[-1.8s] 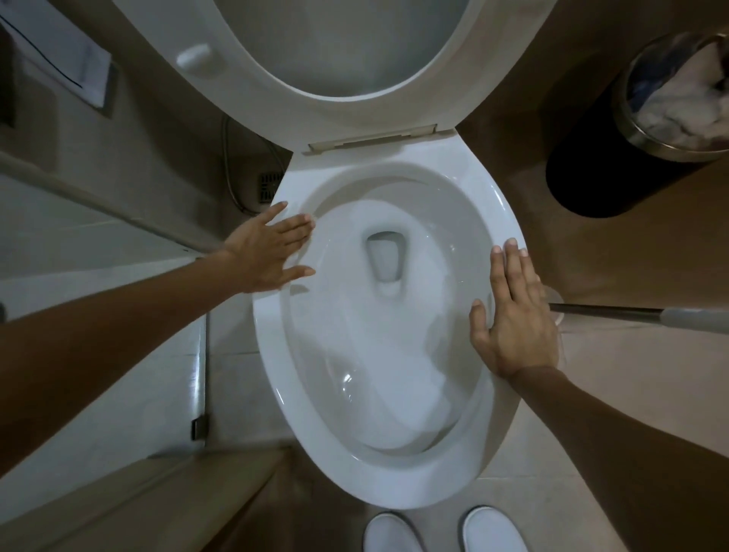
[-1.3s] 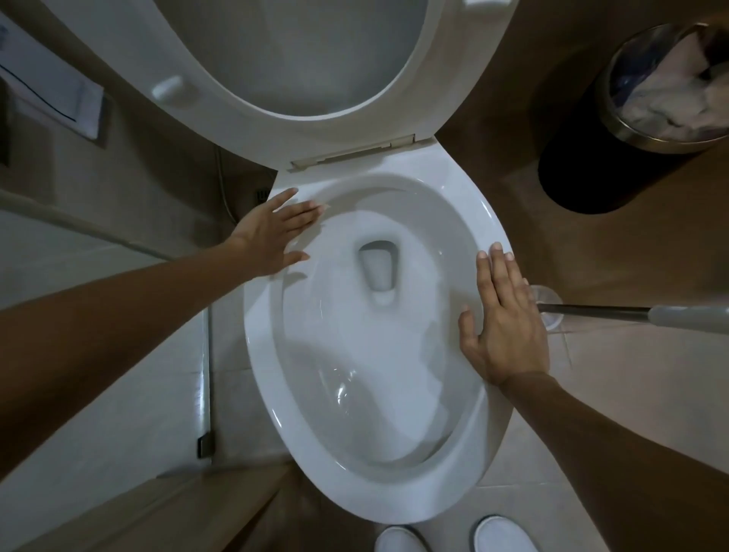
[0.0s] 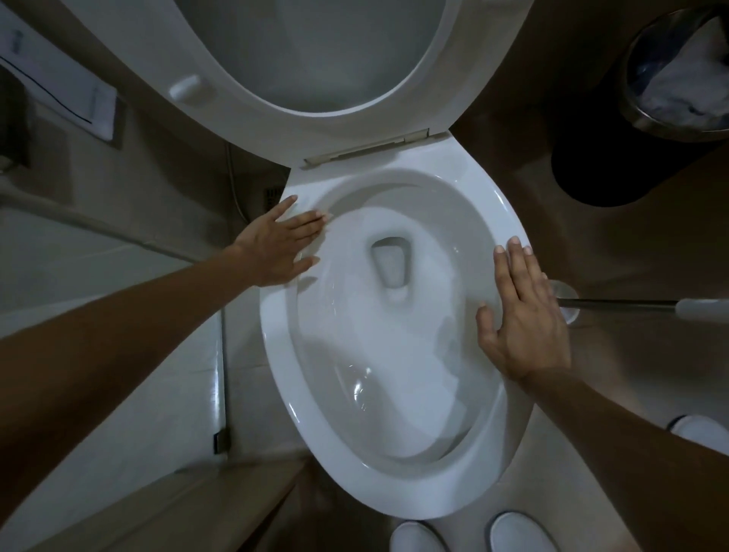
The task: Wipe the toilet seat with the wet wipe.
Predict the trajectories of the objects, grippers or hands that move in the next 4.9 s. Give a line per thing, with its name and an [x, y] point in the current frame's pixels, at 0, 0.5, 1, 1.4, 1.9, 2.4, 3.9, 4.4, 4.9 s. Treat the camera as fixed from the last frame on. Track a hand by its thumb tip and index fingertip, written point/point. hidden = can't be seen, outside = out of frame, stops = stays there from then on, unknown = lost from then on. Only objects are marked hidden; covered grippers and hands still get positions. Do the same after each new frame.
stained white wet wipe: [325, 221] [302, 265] [299, 306] hidden hidden hidden hidden hidden [309, 359]
left hand: [317, 260]/[328, 221] [314, 312]/[311, 271] [299, 342]/[309, 294] [314, 378]/[307, 351] [329, 416]/[309, 384] [346, 445]/[332, 403] [444, 507]/[411, 455] [418, 510]/[403, 457] [317, 395]/[304, 353]

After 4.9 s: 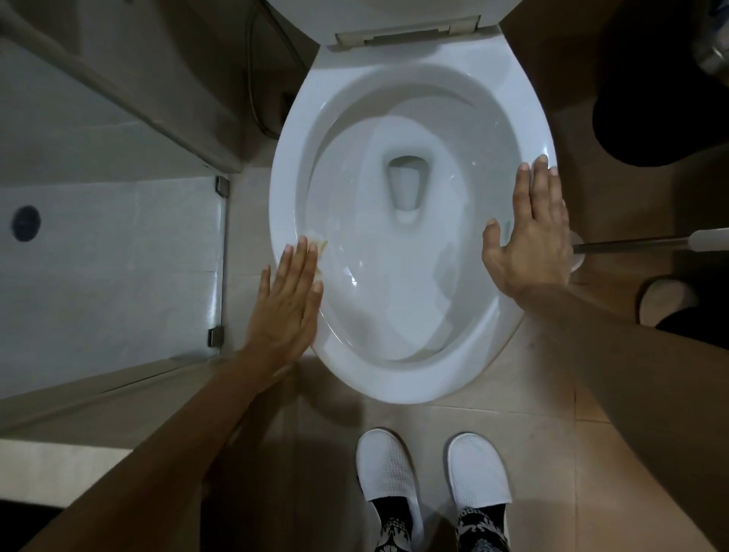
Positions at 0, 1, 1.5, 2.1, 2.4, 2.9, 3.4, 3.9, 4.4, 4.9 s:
stained white wet wipe: [314, 249] [316, 91] [297, 157] [290, 177] [286, 181] [55, 81] hidden hidden hidden hidden
white toilet seat with lid: [393, 11] [393, 11] [393, 11] [393, 11] [393, 11] [393, 11] [393, 11] [393, 11] outside outside
left hand: [318, 283]/[310, 244] [323, 130]/[311, 89] [314, 204]/[290, 157] [298, 207]/[280, 171] [268, 190]/[253, 146] outside/[11, 26] unknown
right hand: [495, 223]/[531, 165] [497, 219]/[530, 167] [497, 220]/[529, 167] [491, 222]/[526, 170] [483, 218]/[530, 165] [545, 78]/outside unknown

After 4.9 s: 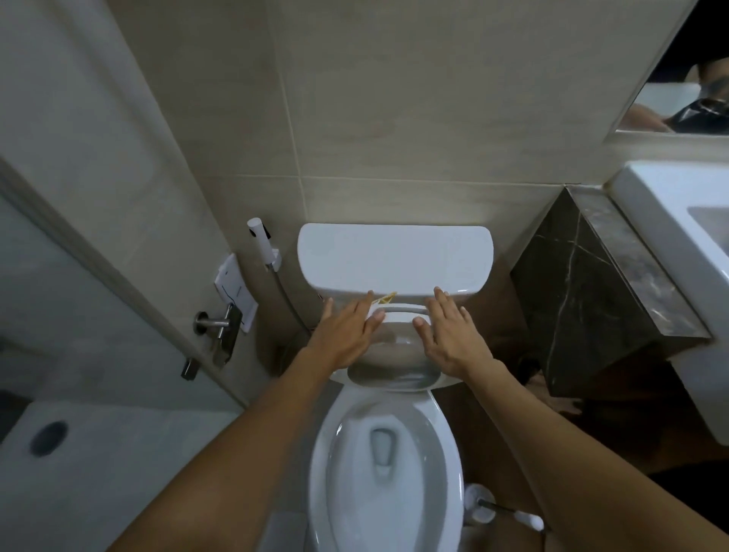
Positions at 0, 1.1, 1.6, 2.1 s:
stained white wet wipe: [383, 300] [372, 542] outside outside
white toilet seat with lid: [396, 346] [393, 448] [392, 457] [393, 447]
left hand: [379, 312]/[371, 291] outside/[357, 537] outside outside
right hand: [416, 317]/[424, 295] outside/[412, 542] outside outside

